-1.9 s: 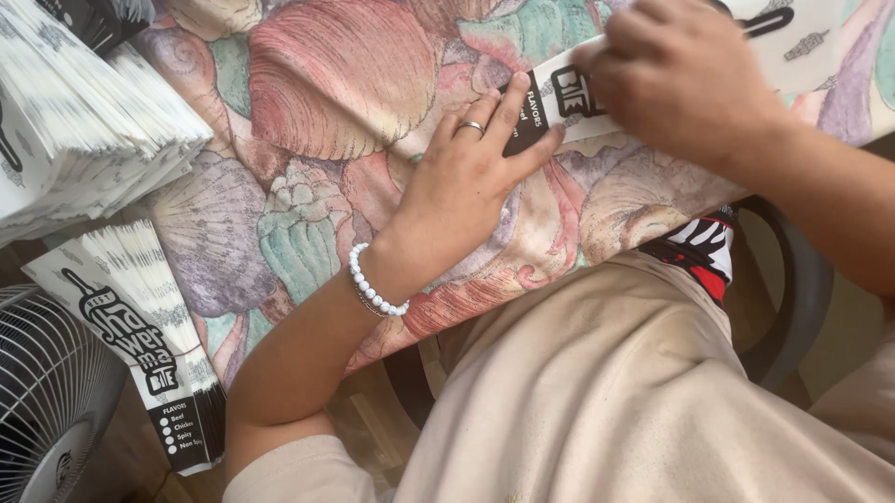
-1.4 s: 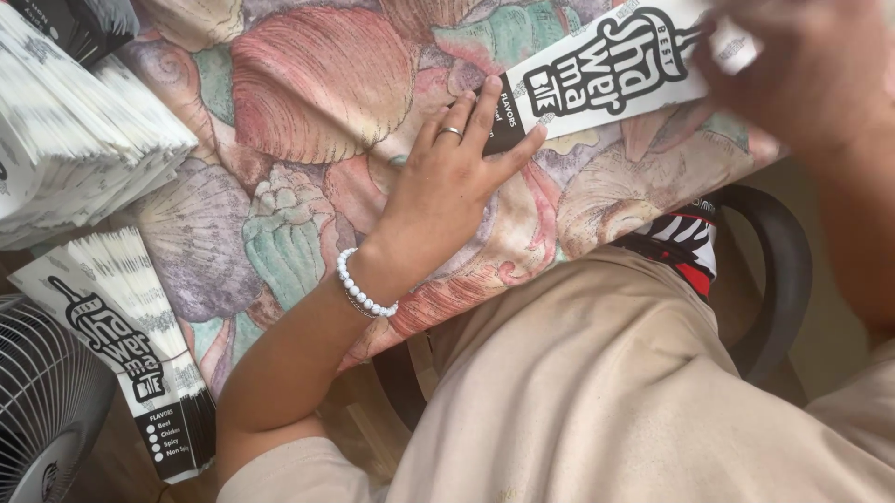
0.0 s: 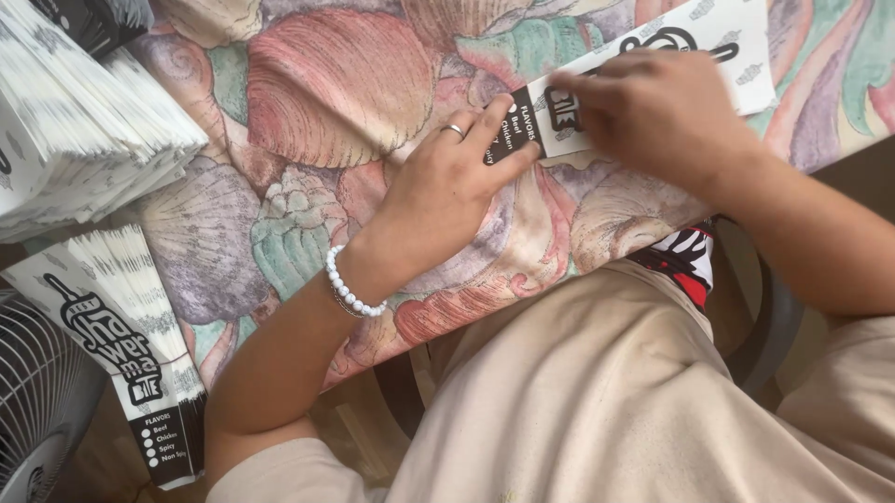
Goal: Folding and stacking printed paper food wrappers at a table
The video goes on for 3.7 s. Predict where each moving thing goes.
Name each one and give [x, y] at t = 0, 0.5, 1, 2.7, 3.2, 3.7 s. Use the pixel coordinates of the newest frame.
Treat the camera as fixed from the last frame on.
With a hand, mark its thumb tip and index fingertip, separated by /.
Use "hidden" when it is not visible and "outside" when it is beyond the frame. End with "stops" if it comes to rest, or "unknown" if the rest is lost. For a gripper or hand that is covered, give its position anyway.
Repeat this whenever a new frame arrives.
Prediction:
printed shawarma paper wrapper: [629, 77] [626, 94] [626, 101] [633, 86] [647, 103] outside
left hand: [475, 170]/[529, 146] [483, 173]/[535, 154] [489, 171]/[513, 164] [485, 150]/[529, 141] [562, 89]/[547, 87] [591, 33]/[590, 16]
right hand: [592, 96]/[549, 82] [659, 125]/[641, 114] [737, 119]/[721, 127] [750, 28]/[728, 21] [587, 84]/[605, 32] unknown

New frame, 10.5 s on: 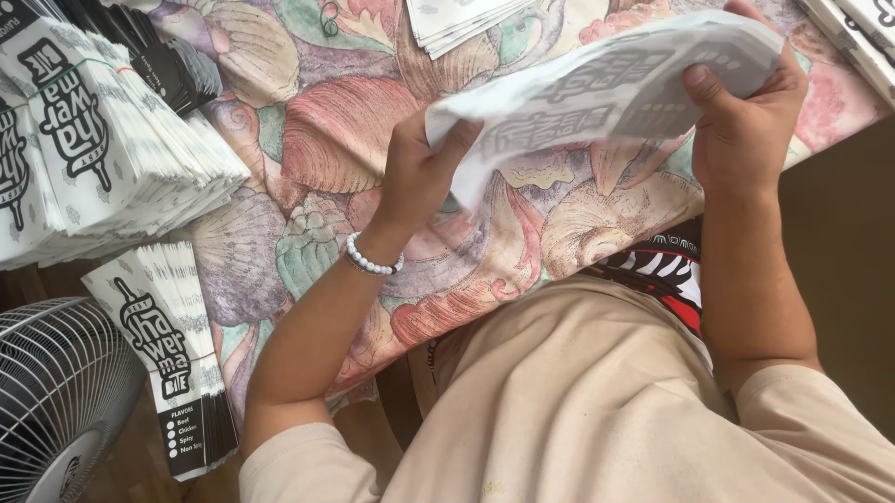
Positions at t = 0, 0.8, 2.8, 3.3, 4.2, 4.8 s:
printed shawarma paper wrapper: [601, 95] [601, 85] [581, 146] [542, 186] stops
left hand: [477, 122]/[485, 125] [485, 134]/[484, 114] [436, 232]/[489, 178] [455, 121]/[457, 104] [442, 118]/[432, 122] [445, 122]/[439, 132]
right hand: [690, 70]/[730, 13] [667, 94]/[725, 24] [628, 34]/[629, 41] [506, 104]/[502, 109] [526, 104]/[515, 115] [539, 112]/[489, 121]

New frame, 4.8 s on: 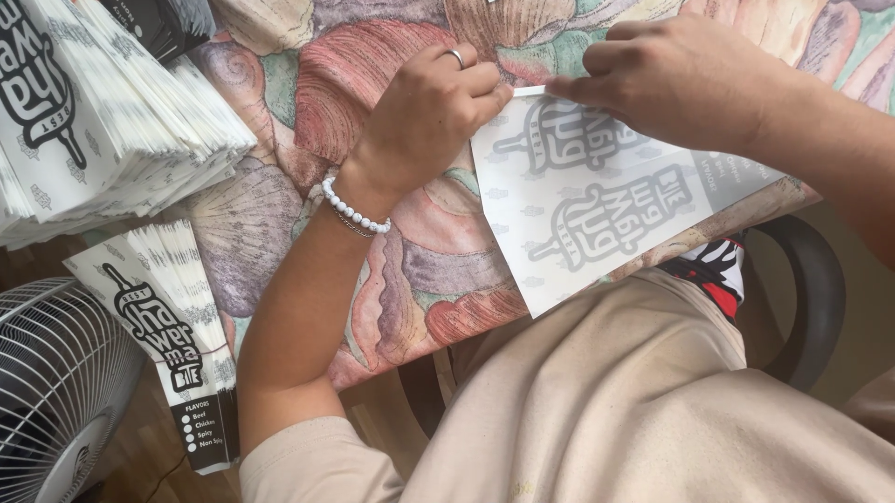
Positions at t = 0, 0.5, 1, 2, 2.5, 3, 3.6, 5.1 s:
printed shawarma paper wrapper: [615, 182] [616, 180] [611, 174] [634, 169] [642, 174] [645, 173] [634, 176] [623, 173]
left hand: [504, 91]/[495, 103] [505, 84]/[484, 111] [476, 90]/[464, 109] [512, 130]/[541, 80] [516, 126]/[580, 76] [529, 127]/[590, 78] [532, 127]/[594, 84] [519, 99]/[540, 85]
right hand: [617, 80]/[552, 88] [620, 80]/[522, 69] [609, 82]/[520, 81] [738, 38]/[702, 44] [760, 59]/[657, 73] [754, 68]/[644, 74] [777, 97]/[735, 70] [664, 89]/[659, 94]

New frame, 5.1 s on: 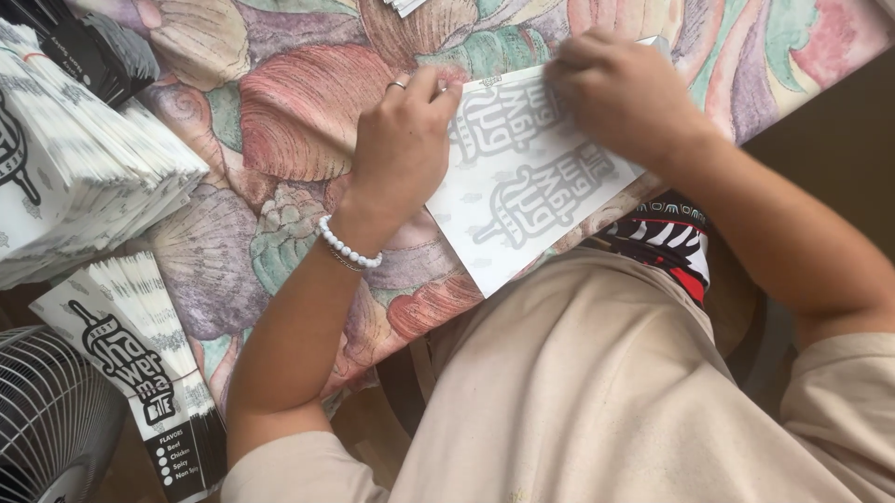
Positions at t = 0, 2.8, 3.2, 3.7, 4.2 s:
printed shawarma paper wrapper: [543, 161] [561, 84] [597, 82] [614, 82] [603, 76]
left hand: [434, 106]/[452, 93] [446, 94]/[450, 80] [461, 121]/[464, 110] [488, 170]/[492, 159] [474, 166]/[484, 162]

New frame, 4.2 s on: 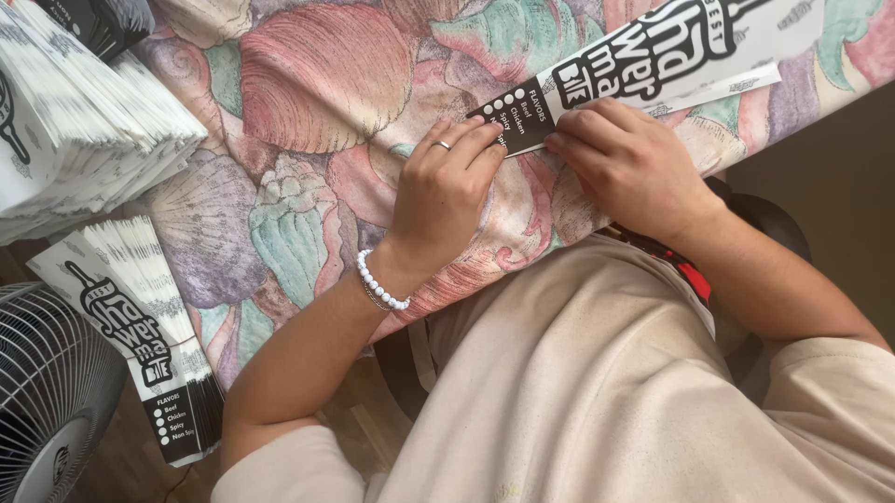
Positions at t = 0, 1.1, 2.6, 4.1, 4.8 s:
printed shawarma paper wrapper: [643, 63] [634, 75] [638, 75] [626, 80] [623, 77]
left hand: [493, 152]/[504, 148] [496, 157]/[508, 148] [482, 161]/[507, 154] [493, 162]/[527, 140] [508, 164]/[548, 137]
right hand: [564, 142]/[551, 138] [584, 132]/[558, 139] [660, 113]/[649, 114] outside/[800, 22] [688, 106]/[665, 111]

